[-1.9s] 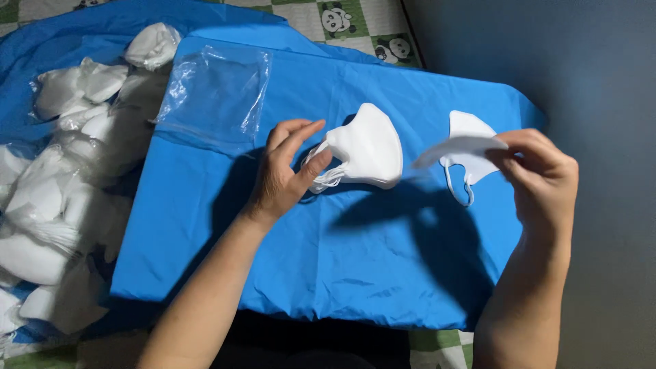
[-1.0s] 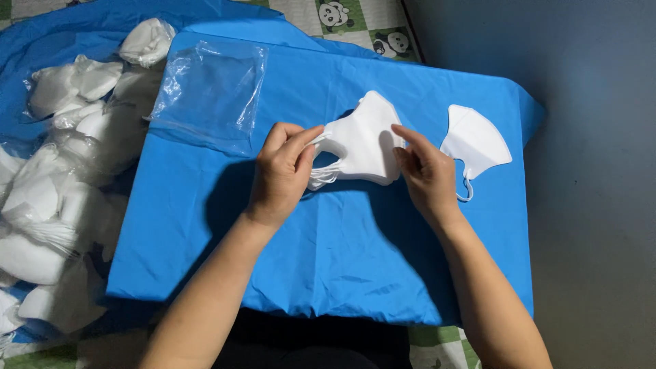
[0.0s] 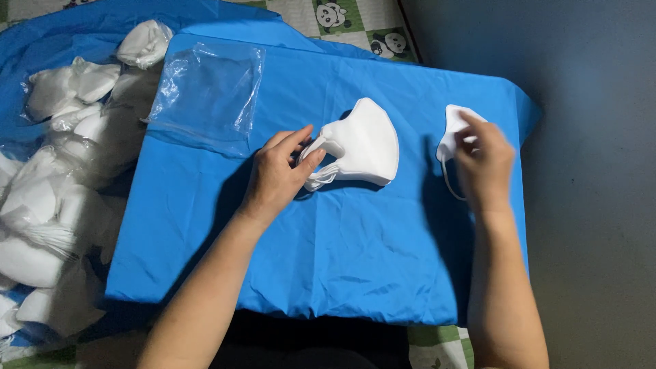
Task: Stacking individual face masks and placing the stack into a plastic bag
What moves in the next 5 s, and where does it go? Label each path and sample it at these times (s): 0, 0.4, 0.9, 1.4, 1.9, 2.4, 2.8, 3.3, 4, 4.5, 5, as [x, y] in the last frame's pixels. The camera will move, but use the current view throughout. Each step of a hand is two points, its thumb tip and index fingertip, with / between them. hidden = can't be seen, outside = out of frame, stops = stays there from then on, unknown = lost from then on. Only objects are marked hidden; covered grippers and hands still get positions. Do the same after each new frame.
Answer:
white folded face mask: [457, 129] [468, 140] [466, 136] [384, 129] [363, 141] hidden hidden hidden hidden hidden hidden
stack of white face masks: [361, 147] [361, 147] [361, 147] [361, 147] [361, 147] [365, 145] [379, 147] [385, 152] [392, 157] stops
left hand: [322, 153]/[313, 127] [319, 149]/[310, 124] [326, 155]/[321, 121] [317, 147]/[312, 109] [317, 152]/[312, 120] [361, 128]/[334, 112] [368, 149]/[348, 126] [369, 174]/[362, 139] [373, 179]/[360, 146] [370, 185]/[356, 146] [368, 180]/[353, 152]
right hand: [453, 140]/[454, 117] [486, 148]/[509, 115] [495, 142]/[496, 137] [416, 147]/[431, 108] [395, 149]/[401, 121] [384, 155]/[405, 122] [385, 158]/[408, 116] [380, 171]/[388, 124] [379, 179]/[392, 125] [369, 183]/[392, 126] [372, 184]/[401, 124]

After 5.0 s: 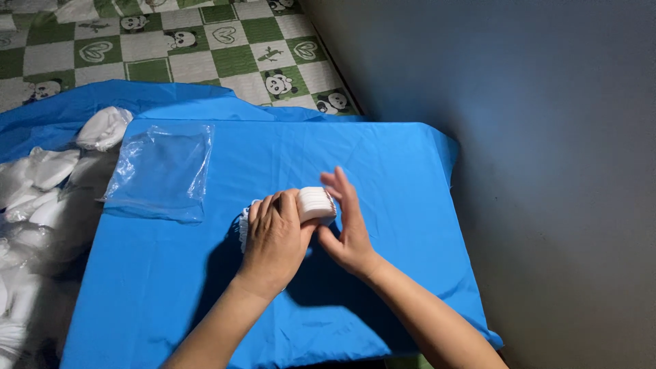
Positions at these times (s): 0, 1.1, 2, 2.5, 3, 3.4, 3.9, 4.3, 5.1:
stack of white face masks: [311, 206] [309, 214] [300, 222] [301, 222] [300, 231] [288, 240] [293, 238] [298, 238] [292, 234]
clear plastic bag: [161, 171] [161, 171] [177, 169] [230, 178] [237, 174] [276, 181] stops
left hand: [318, 222]/[298, 199] [274, 256]/[276, 220] [161, 212]/[162, 180] [224, 213]/[222, 177] [228, 202]/[236, 181] [280, 198]/[266, 184] [270, 198]/[274, 186] [271, 194]/[276, 183] [277, 201]/[281, 187]
right hand: [321, 226]/[334, 170] [327, 210]/[327, 172] [316, 214]/[313, 184] [316, 216]/[317, 184] [316, 221]/[314, 185] [304, 230]/[299, 193] [304, 229]/[299, 192] [311, 231]/[305, 196] [310, 227]/[297, 207]

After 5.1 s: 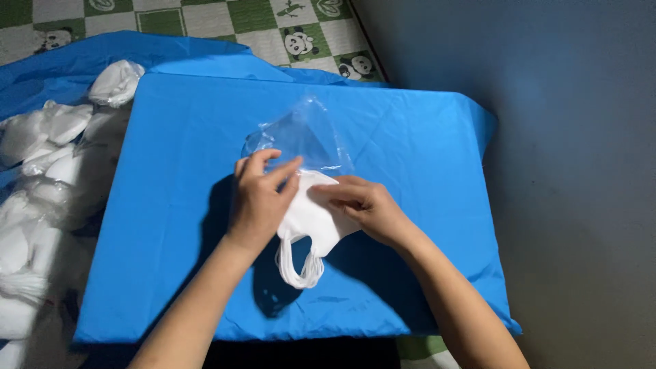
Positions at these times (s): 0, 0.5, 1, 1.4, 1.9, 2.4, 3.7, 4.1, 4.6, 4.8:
stack of white face masks: [313, 213] [316, 206] [306, 202] [302, 193] [296, 178] [271, 156] [263, 163] [270, 162] stops
clear plastic bag: [297, 148] [299, 146] [291, 150] [284, 151] [279, 159] [266, 161] [260, 169] [266, 170] stops
left hand: [293, 174]/[299, 159] [306, 195]/[250, 153] [301, 189]/[286, 176] [283, 184]/[285, 171] [272, 220]/[244, 175] [267, 218]/[251, 160] [261, 216]/[268, 194] [270, 208]/[229, 169] [265, 202]/[241, 150] [265, 201]/[240, 151]
right hand: [327, 203]/[315, 181] [330, 191]/[327, 169] [337, 224]/[312, 176] [337, 199]/[311, 169] [318, 184]/[290, 163] [285, 179]/[290, 155] [301, 212]/[276, 183] [297, 213]/[283, 185] [290, 219]/[283, 206] [286, 228]/[275, 196]

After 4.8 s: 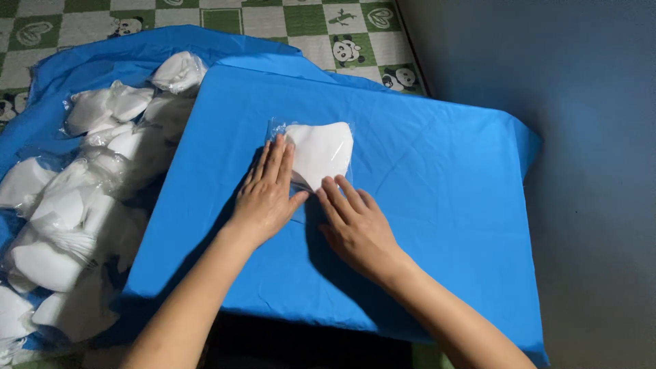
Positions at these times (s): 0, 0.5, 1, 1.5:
left hand: [304, 195]/[290, 145] [299, 172]/[310, 166] [299, 186]/[292, 181] [298, 183]/[273, 143]
right hand: [324, 223]/[320, 190] [339, 223]/[335, 205] [357, 182]/[356, 186] [357, 181]/[358, 185]

